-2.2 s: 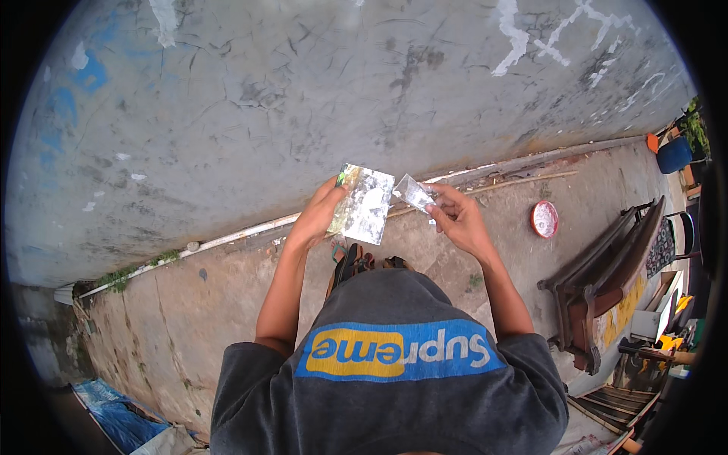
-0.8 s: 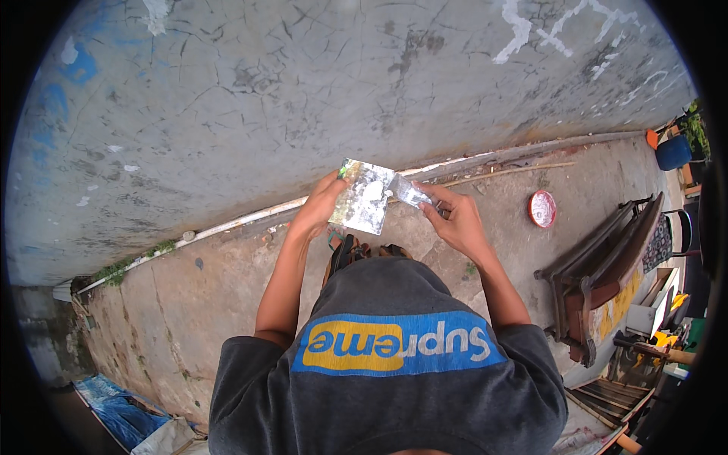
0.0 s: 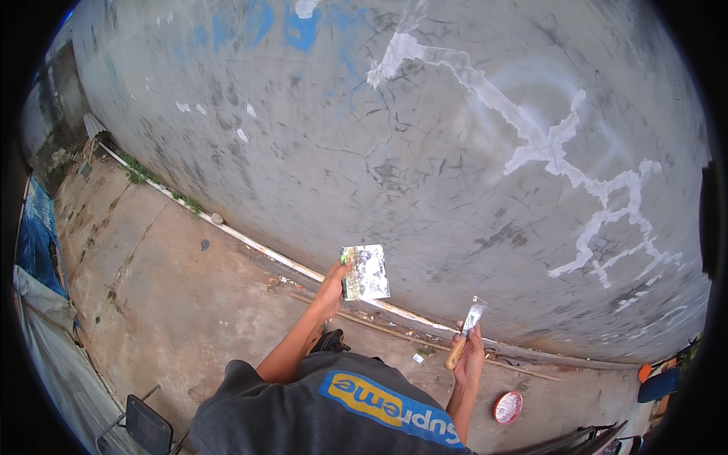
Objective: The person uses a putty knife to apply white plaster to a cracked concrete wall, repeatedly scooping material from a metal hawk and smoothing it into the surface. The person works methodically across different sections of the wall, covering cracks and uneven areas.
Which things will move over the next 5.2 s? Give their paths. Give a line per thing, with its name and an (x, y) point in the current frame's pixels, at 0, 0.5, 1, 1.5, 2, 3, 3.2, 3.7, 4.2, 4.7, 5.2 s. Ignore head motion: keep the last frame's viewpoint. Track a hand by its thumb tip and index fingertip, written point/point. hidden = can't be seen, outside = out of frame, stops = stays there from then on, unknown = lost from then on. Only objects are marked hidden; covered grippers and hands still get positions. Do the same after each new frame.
plaster-stained rectangular metal hawk: (364, 273) (313, 229) (271, 172) (278, 180) (281, 186) stops
putty knife with wooden handle: (465, 332) (428, 203) (381, 129) (380, 129) (381, 129) (376, 127) (379, 132) (381, 123) (388, 126) (387, 130) (388, 122)
left hand: (349, 263)/(356, 258) (296, 218)/(307, 214) (262, 157)/(274, 158) (271, 163)/(284, 164) (276, 170)/(290, 172) stops
right hand: (473, 330)/(470, 318) (431, 203)/(428, 190) (377, 136)/(384, 115) (378, 134)/(382, 111) (373, 144)/(380, 117) (376, 143)/(372, 113) (382, 144)/(376, 116) (380, 142)/(374, 110) (386, 144)/(380, 110) (386, 147)/(380, 115) (387, 141)/(381, 108)

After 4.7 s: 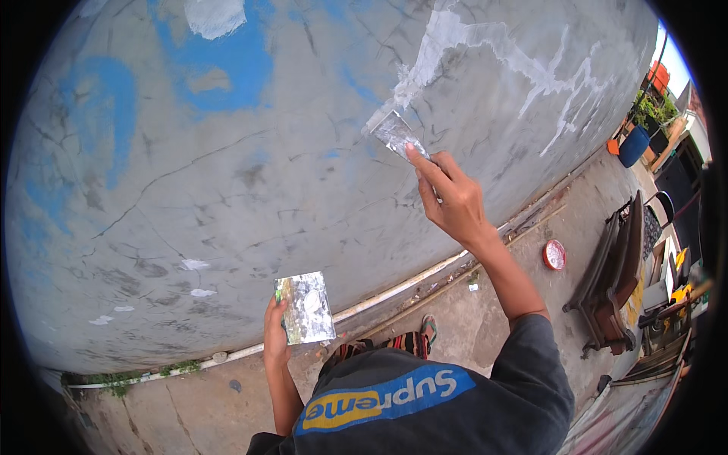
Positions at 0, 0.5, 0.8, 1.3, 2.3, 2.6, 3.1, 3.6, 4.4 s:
putty knife with wooden handle: (420, 158) (420, 148) (417, 160) (422, 161) (404, 185) (391, 179) (370, 300) (356, 307) (373, 173)
left hand: (282, 301)/(289, 286) (282, 302)/(290, 287) (283, 300)/(290, 287) (284, 301)/(292, 288) (287, 299)/(297, 286) (286, 298)/(295, 284) (293, 294)/(299, 287) (299, 295)/(303, 292) (288, 306)/(295, 295)
right hand: (422, 176)/(407, 145) (424, 170)/(408, 137) (417, 176)/(403, 149) (422, 177)/(408, 147) (407, 194)/(393, 171) (395, 194)/(384, 171) (384, 306)/(365, 295) (364, 309)/(351, 301) (377, 183)/(361, 164)

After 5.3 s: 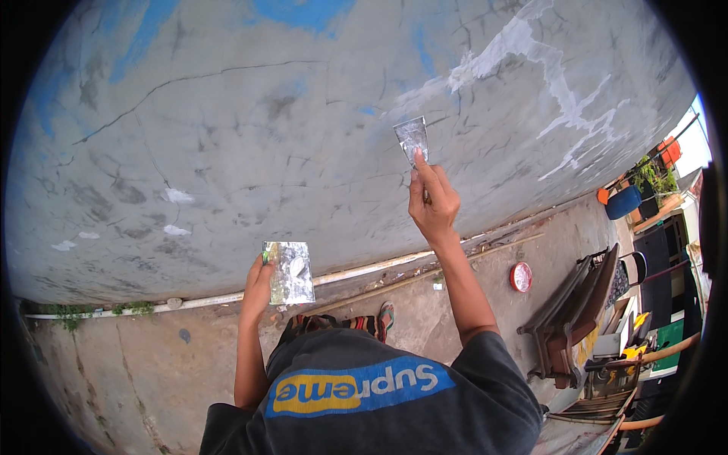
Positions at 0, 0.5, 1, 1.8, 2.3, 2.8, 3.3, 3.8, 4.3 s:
putty knife with wooden handle: (420, 164) (416, 176) (403, 176) (386, 153) (368, 161) (339, 166) (350, 178) (355, 173) (333, 159)
right hand: (414, 169)/(413, 145) (415, 182)/(414, 155) (398, 181)/(401, 155) (375, 163)/(388, 134) (359, 164)/(378, 132) (333, 168)/(352, 140) (341, 185)/(361, 152) (349, 178)/(372, 146) (325, 162)/(347, 133)

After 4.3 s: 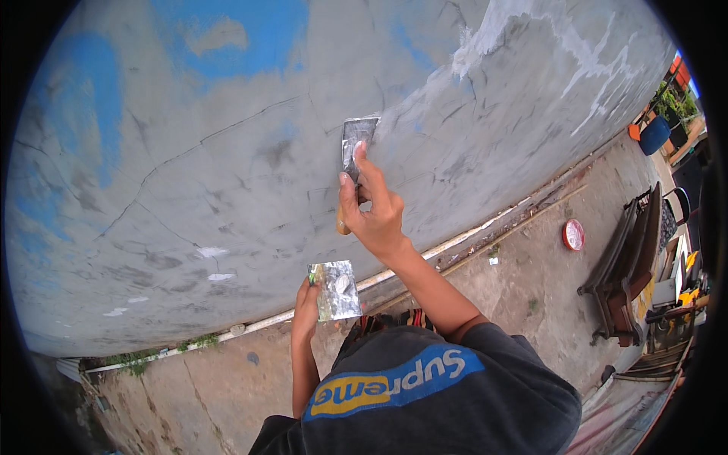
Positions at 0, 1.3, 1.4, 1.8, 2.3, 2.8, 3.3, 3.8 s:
plaster-stained rectangular metal hawk: (334, 291) (334, 294) (334, 295) (331, 298) (332, 299) (331, 301) (358, 295) (421, 297)
putty knife with wooden handle: (351, 175) (364, 181) (362, 161) (388, 167) (387, 160) (395, 162) (462, 284) (496, 303)
left hand: (316, 282)/(322, 273) (317, 287)/(321, 276) (316, 288)/(320, 277) (312, 291)/(315, 281) (312, 292)/(316, 282) (310, 298)/(313, 285) (336, 296)/(337, 277) (408, 290)/(406, 275)
right hand: (344, 180)/(358, 145) (357, 181)/(363, 154) (355, 167)/(363, 134) (377, 171)/(391, 135) (379, 162)/(395, 127) (388, 166)/(396, 136) (466, 277)/(444, 268) (505, 307)/(489, 298)

